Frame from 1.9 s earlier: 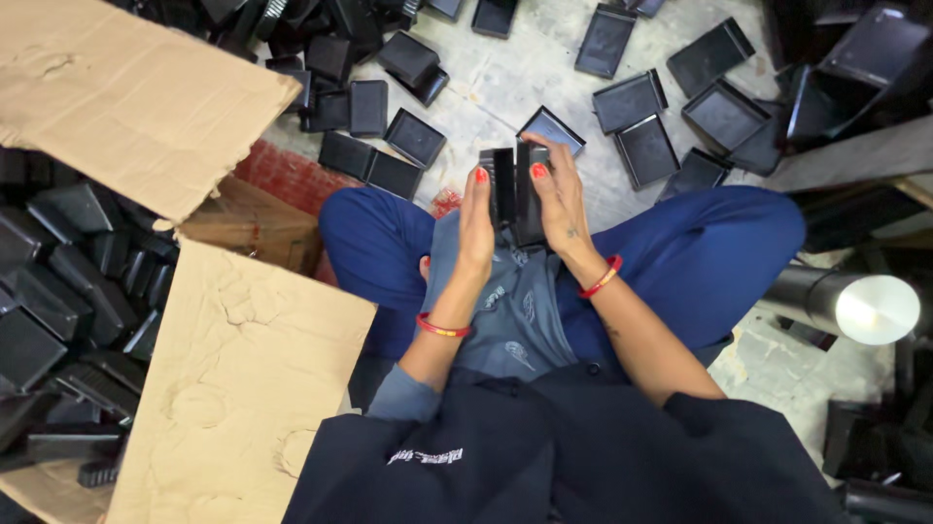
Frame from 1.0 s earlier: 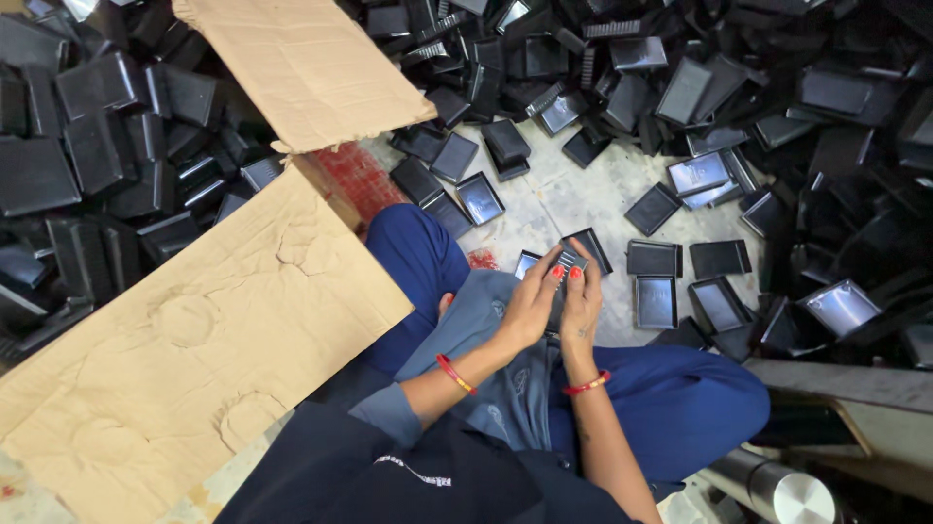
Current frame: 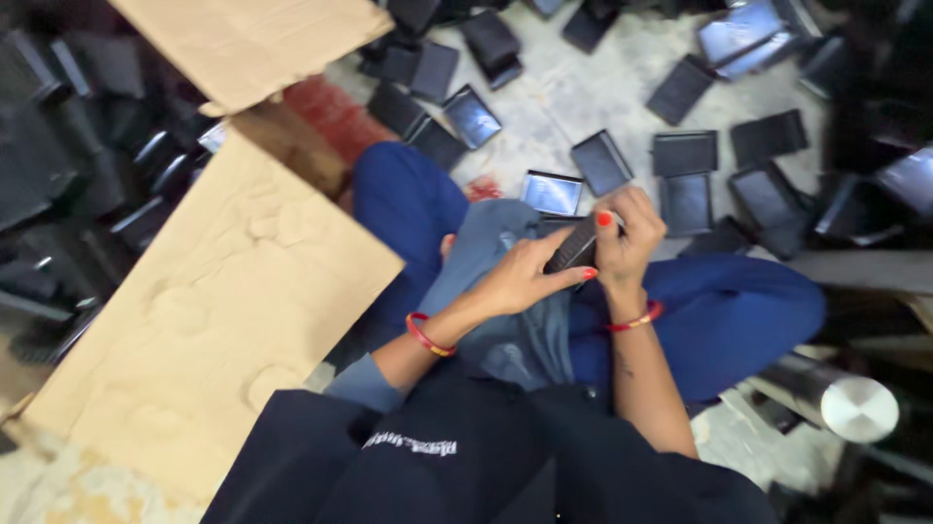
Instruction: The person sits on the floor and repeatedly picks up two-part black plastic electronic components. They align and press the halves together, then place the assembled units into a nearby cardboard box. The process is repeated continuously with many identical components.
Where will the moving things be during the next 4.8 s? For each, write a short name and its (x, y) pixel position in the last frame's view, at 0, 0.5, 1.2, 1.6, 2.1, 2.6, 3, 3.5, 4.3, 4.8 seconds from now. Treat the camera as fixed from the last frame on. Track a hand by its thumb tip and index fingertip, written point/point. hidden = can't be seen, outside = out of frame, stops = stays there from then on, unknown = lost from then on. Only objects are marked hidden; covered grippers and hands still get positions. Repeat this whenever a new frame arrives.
black plastic case half: hidden hidden (562, 241) (587, 216) (529, 257) (538, 269) (539, 248) (549, 235) (550, 260) (539, 256)
black plastic case half: hidden hidden hidden hidden hidden hidden (659, 158) (571, 221) (557, 263) (549, 259)
left hand: (584, 273)/(582, 225) (577, 274)/(561, 258) (518, 197)/(529, 175) (543, 232)/(523, 196) (491, 228)/(545, 225) (508, 233)/(557, 233) (519, 219)/(548, 210) (534, 210)/(559, 197) (554, 281)/(550, 246) (545, 280)/(544, 271)
right hand: (596, 207)/(603, 212) (633, 199)/(622, 214) (582, 233)/(585, 209) (613, 231)/(614, 213) (693, 137)/(707, 119) (678, 88)/(747, 47) (636, 177)/(650, 136) (573, 201)/(572, 180) (569, 222)/(589, 229) (544, 215)/(563, 228)

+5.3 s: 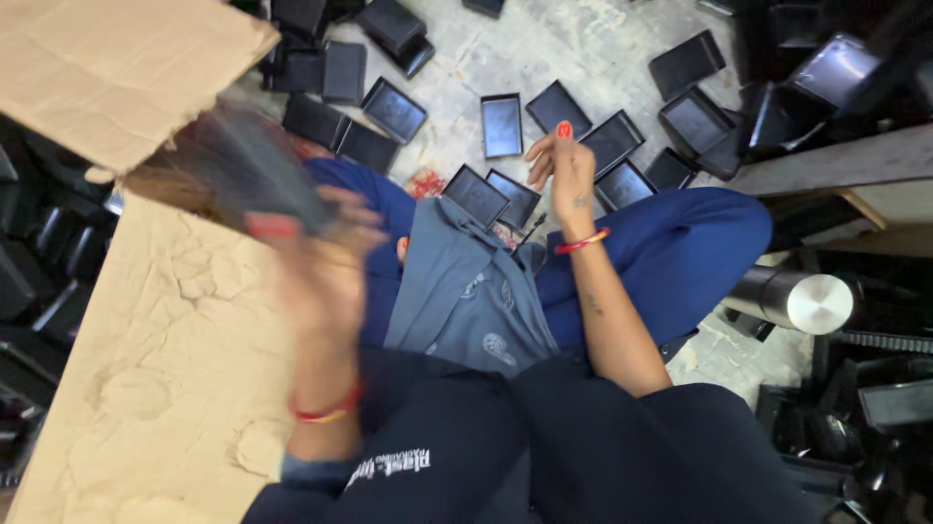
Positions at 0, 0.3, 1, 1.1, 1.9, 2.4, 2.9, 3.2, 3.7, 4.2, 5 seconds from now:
black plastic case half: (501, 125) (501, 125) (454, 196) (453, 197) (445, 180) (468, 192) (476, 198) (499, 218) (453, 185) hidden hidden
black plastic case half: (557, 111) (557, 111) (557, 111) (553, 109) (482, 203) (498, 187) (479, 193) (508, 219) (464, 185) hidden hidden
black plastic case half: (474, 195) (474, 195) (474, 195) (474, 195) (474, 195) (474, 195) (474, 195) (474, 195) (474, 182) (473, 172) (456, 204)
left hand: (267, 230)/(323, 197) (22, 255)/(63, 211) (446, 183)/(469, 174) (425, 187)/(473, 170) (439, 181)/(457, 158) (456, 183)/(479, 163) (477, 190)/(490, 173) (534, 245)/(525, 214) (460, 211)/(464, 204) (136, 232)/(133, 196) (424, 198)/(467, 187)
right hand: (560, 133)/(530, 159) (526, 140)/(542, 143) (522, 159)/(527, 165) (551, 127)/(564, 89) (501, 218)/(504, 196) (508, 183)/(503, 154) (484, 197)/(491, 164) (503, 200)/(529, 192) (565, 139)/(544, 163) (500, 164)/(513, 163) unknown

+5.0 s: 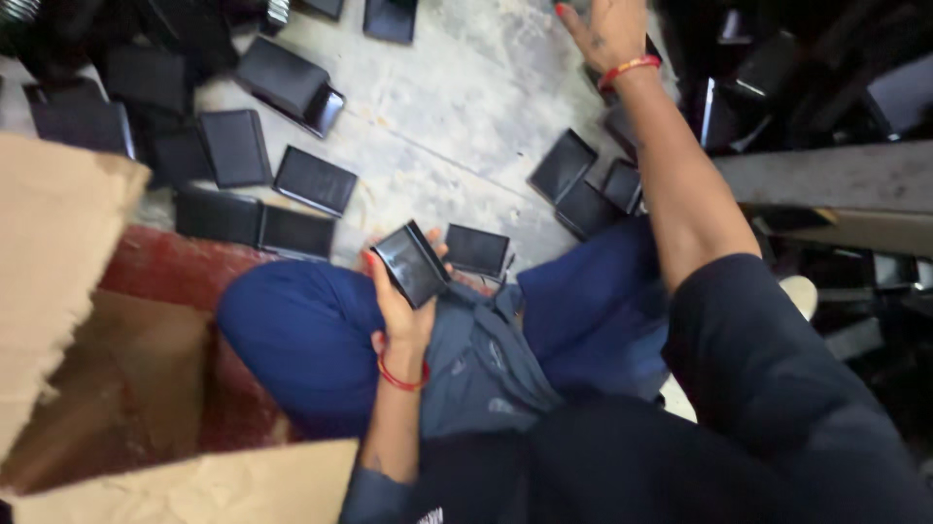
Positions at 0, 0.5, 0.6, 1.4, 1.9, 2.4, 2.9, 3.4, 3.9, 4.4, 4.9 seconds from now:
black plastic case half: (411, 263) (422, 256) (423, 250) (462, 284) (394, 252) hidden hidden hidden hidden hidden hidden
black plastic case half: hidden hidden (491, 131) (469, 266) (398, 242) hidden hidden hidden hidden hidden hidden
black plastic case half: (477, 250) (477, 250) (477, 250) (477, 250) (477, 250) (452, 236) (425, 254) (432, 256) (436, 255) (429, 248) (425, 241)
black plastic case half: hidden hidden hidden hidden hidden hidden hidden hidden hidden (498, 198) (458, 249)
left hand: (368, 255)/(411, 227) (390, 248)/(417, 217) (391, 243)/(409, 210) (486, 280)/(456, 242) (400, 283)/(390, 273) (252, 329)/(186, 289) (428, 244)/(437, 227) (396, 248)/(435, 219) (404, 244)/(439, 218) (402, 241)/(428, 210) (391, 229)/(418, 202)

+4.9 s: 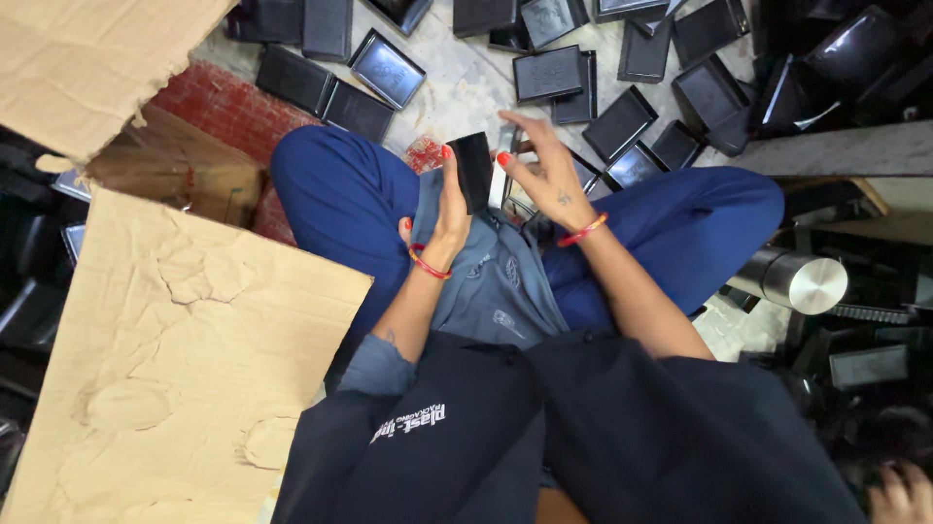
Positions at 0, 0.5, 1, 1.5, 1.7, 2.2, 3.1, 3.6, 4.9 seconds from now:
black plastic case half: (471, 172) (488, 180) (484, 176) (494, 196) (496, 195) (473, 158) hidden hidden hidden
black plastic case half: (503, 172) (501, 180) (494, 178) (502, 195) (500, 194) (468, 146) hidden hidden hidden
black plastic case half: (579, 172) (579, 172) (579, 172) (579, 172) (579, 172) (543, 173) (477, 174) (470, 181) (479, 181)
left hand: (443, 153)/(473, 141) (477, 155)/(483, 146) (478, 161)/(488, 152) (507, 209)/(497, 190) (503, 205)/(496, 188) (475, 174)/(461, 174) (506, 200)/(473, 129) (450, 159)/(480, 146) (470, 156)/(477, 149)
right hand: (505, 161)/(504, 115) (500, 153)/(491, 124) (493, 159)/(482, 129) (490, 141)/(508, 155) (481, 136)/(499, 151) (522, 103)/(508, 125) (492, 175)/(487, 177) (631, 38)/outside (495, 239)/(492, 136)

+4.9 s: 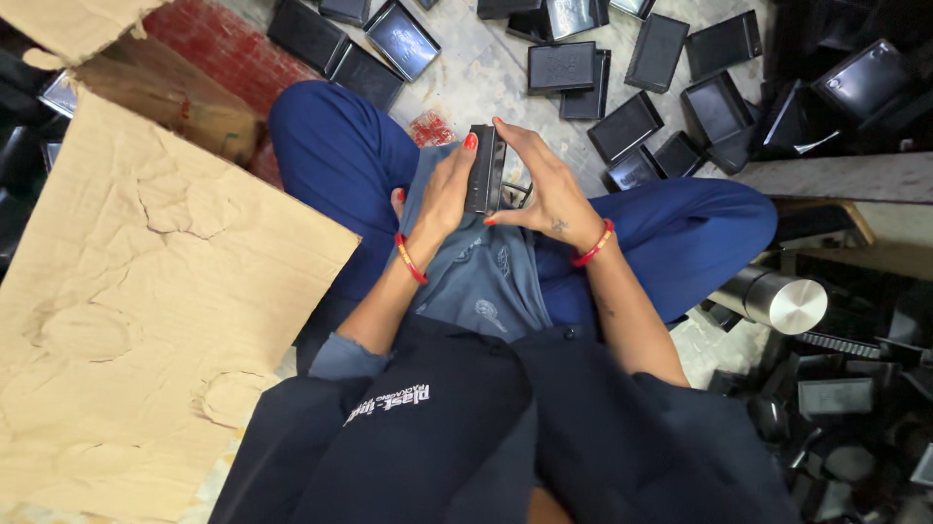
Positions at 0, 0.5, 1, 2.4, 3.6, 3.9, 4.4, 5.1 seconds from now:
black plastic case half: (478, 169) (502, 159) outside hidden hidden hidden hidden hidden
black plastic case half: (494, 170) (511, 152) outside hidden hidden hidden hidden hidden
black plastic case half: (561, 65) (561, 65) (561, 65) (475, 174) (471, 163) (462, 154) (496, 200) hidden
black plastic case half: hidden hidden hidden hidden (498, 161) (488, 158) (509, 199) hidden
left hand: (472, 141)/(481, 137) (480, 194)/(476, 172) (183, 76)/(189, 72) (441, 140)/(483, 132) (455, 132)/(473, 111) (454, 143)/(466, 130) (517, 219)/(502, 194) outside
right hand: (486, 227)/(497, 121) (509, 168)/(521, 127) (571, 116)/(564, 105) unknown

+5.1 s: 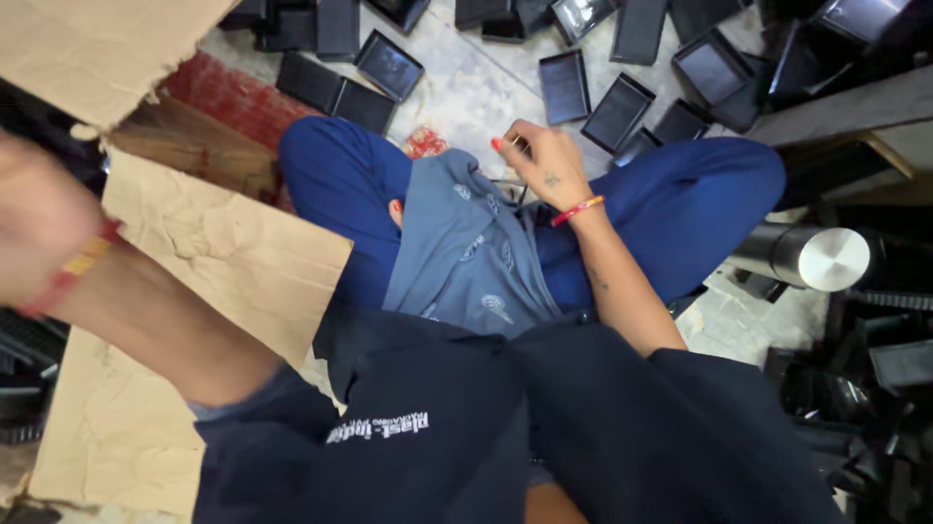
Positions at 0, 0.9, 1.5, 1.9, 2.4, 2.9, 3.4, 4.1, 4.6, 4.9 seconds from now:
black plastic case half: (564, 87) (479, 184) (484, 193) (488, 198) (487, 190) (492, 187) (489, 191) (466, 199) (475, 170) (472, 158)
black plastic case half: hidden hidden hidden hidden hidden hidden (617, 45) (489, 164) (501, 165) (486, 157)
left hand: (32, 87)/outside (456, 158)/(486, 146) (462, 166)/(494, 158) (466, 170)/(496, 162) (463, 162)/(496, 154) (468, 161)/(499, 154) (467, 165)/(497, 156) (455, 157)/(469, 133) (452, 142)/(470, 119) (460, 148)/(463, 122)
right hand: (503, 138)/(514, 144) (579, 71)/(584, 56) unknown

